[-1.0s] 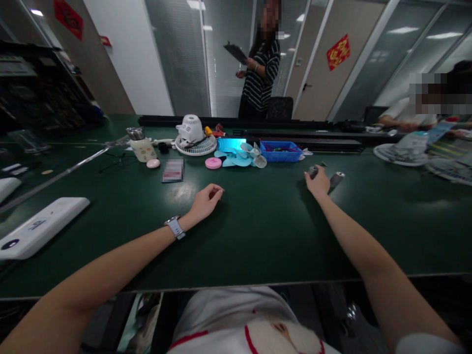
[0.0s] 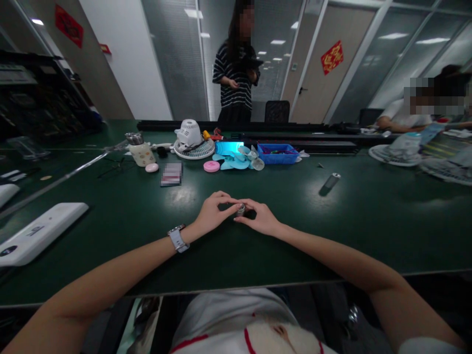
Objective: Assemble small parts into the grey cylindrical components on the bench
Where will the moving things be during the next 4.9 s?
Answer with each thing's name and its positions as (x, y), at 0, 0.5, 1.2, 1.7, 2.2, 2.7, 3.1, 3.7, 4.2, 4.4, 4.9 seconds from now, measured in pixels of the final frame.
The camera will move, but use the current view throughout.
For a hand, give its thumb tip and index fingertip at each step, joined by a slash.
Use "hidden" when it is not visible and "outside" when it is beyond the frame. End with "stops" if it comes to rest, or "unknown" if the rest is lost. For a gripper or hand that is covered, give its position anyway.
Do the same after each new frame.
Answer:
short grey metal cylinder: (241, 209) (239, 210) (240, 211) (249, 197) (313, 175) stops
tiny dark metal insert: hidden hidden hidden (234, 213) (231, 213) (249, 192) (262, 177) (310, 167) hidden hidden hidden
left hand: (238, 205)/(240, 203) (239, 202)/(240, 203) (242, 201)/(239, 198) (235, 213)/(228, 198) (225, 193)/(223, 192) (222, 193)/(221, 193) (223, 194)/(222, 194) stops
right hand: (236, 221)/(234, 203) (236, 222)/(234, 205) (235, 222)/(235, 205) (245, 205)/(246, 190) (304, 176)/(310, 171) (233, 225)/(224, 214) (269, 183)/(261, 180) (313, 167)/(309, 165) (313, 168)/(309, 164) (307, 171)/(310, 163) (304, 174)/(311, 170)

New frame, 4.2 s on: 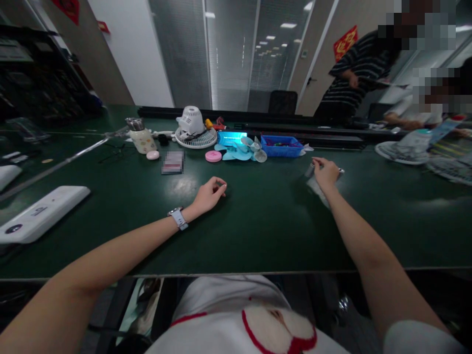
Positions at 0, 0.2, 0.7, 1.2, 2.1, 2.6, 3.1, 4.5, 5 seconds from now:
short grey metal cylinder: (310, 170) (310, 170) (315, 169) (305, 168) (241, 204) (240, 202) (274, 169) hidden (310, 168)
tiny dark metal insert: hidden hidden hidden hidden hidden hidden (236, 200) (303, 154) (312, 159)
left hand: (226, 186)/(225, 185) (226, 186)/(225, 185) (227, 186)/(226, 185) (228, 186)/(228, 184) (243, 200)/(243, 199) (239, 190)/(237, 187) (235, 199)/(233, 185) (217, 189)/(218, 199) (219, 189)/(219, 199)
right hand: (317, 161)/(313, 158) (310, 164)/(314, 157) (307, 168)/(314, 164) (294, 168)/(300, 164) (235, 213)/(235, 200) (234, 213)/(236, 199) (267, 174)/(270, 165) (304, 159)/(300, 154) (316, 161)/(313, 158)

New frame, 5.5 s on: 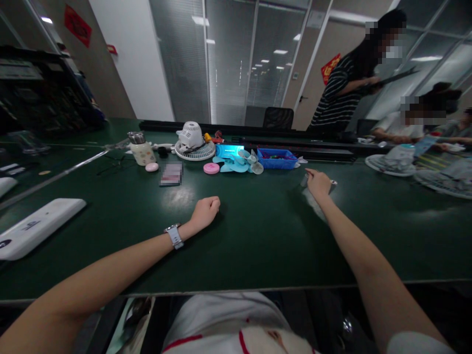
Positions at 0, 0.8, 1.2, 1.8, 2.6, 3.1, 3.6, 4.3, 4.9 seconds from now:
short grey metal cylinder: (305, 180) (286, 180) (234, 213) (248, 199) (309, 181) stops
tiny dark metal insert: hidden hidden hidden (230, 212) (228, 212) (228, 215) (313, 172) hidden hidden
left hand: (217, 201)/(216, 212) (222, 202)/(226, 205) (234, 208)/(235, 205) (228, 211)/(229, 211) (216, 198)/(222, 200) stops
right hand: (310, 174)/(307, 170) (280, 184)/(284, 172) (230, 222)/(231, 193) (245, 206)/(247, 184) (274, 182)/(277, 168) (242, 216)/(227, 217) (318, 173)/(313, 168) (313, 174)/(306, 170) (312, 174)/(309, 166)

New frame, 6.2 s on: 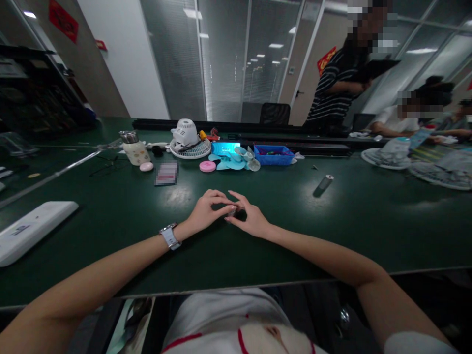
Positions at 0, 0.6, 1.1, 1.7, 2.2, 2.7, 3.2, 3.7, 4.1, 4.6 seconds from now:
short grey metal cylinder: (232, 211) (250, 193) (304, 174) (301, 176) (301, 176) (301, 176) (301, 176) (301, 176) (305, 175) (287, 176)
tiny dark metal insert: hidden (230, 212) (225, 211) (221, 213) (298, 162) (302, 168) hidden hidden hidden hidden
left hand: (232, 208)/(234, 205) (228, 211)/(228, 211) (219, 197)/(224, 196) (217, 196)/(221, 197) (217, 196)/(221, 197) (218, 197)/(222, 197) (218, 197)/(222, 198) (218, 198)/(223, 198) (219, 198)/(223, 199) (224, 200)/(226, 196)
right hand: (227, 221)/(229, 191) (246, 197)/(251, 176) (300, 175)/(304, 168) (227, 220)/(215, 218) (303, 166)/(297, 162) (307, 169)/(300, 166) (305, 170)/(300, 166) (306, 170)/(300, 166) (298, 173)/(308, 165) (280, 176)/(284, 172)

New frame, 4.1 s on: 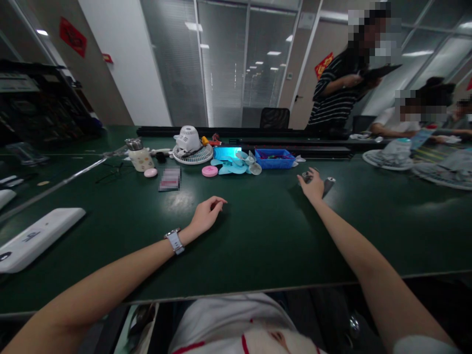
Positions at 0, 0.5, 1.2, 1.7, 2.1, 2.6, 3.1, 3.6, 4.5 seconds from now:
short grey metal cylinder: (307, 178) (289, 180) (237, 214) (271, 181) (310, 179) stops
tiny dark metal insert: hidden hidden hidden (232, 216) (230, 214) (260, 190) (285, 170) (309, 170) hidden
left hand: (222, 202)/(226, 203) (227, 204)/(228, 200) (236, 207)/(237, 204) (232, 216)/(233, 215) (222, 203)/(228, 202) (215, 204)/(219, 211) stops
right hand: (299, 176)/(309, 168) (282, 180)/(286, 176) (232, 224)/(230, 212) (265, 185)/(267, 177) (303, 179)/(309, 177) (233, 223)/(224, 216) (287, 173)/(284, 170) (311, 172)/(309, 168) (311, 171)/(310, 168)

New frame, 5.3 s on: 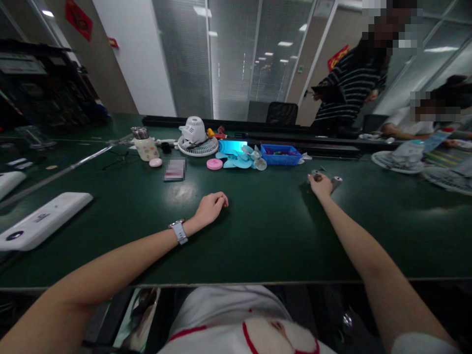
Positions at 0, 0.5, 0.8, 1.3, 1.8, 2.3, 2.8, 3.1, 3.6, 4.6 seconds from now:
short grey metal cylinder: (316, 177) (242, 204) (239, 210) (240, 208) (239, 209) (243, 205) (313, 174) (313, 176) stops
tiny dark metal insert: hidden hidden hidden hidden hidden (234, 200) (238, 208) (232, 208) (226, 209) (313, 168)
left hand: (223, 199)/(227, 207) (238, 205)/(240, 190) (239, 206)/(243, 205) (241, 203)/(242, 205) (242, 206)/(242, 207) (233, 198)/(232, 200) (236, 207)/(238, 206) (219, 191)/(227, 192) (217, 194)/(221, 201) (218, 194)/(221, 202)
right hand: (309, 176)/(314, 176) (238, 211)/(237, 199) (235, 219)/(233, 206) (235, 220)/(233, 206) (235, 219)/(233, 207) (238, 215)/(238, 202) (308, 172)/(313, 171) (304, 174)/(319, 166) (235, 219)/(223, 215) (316, 169)/(312, 166)

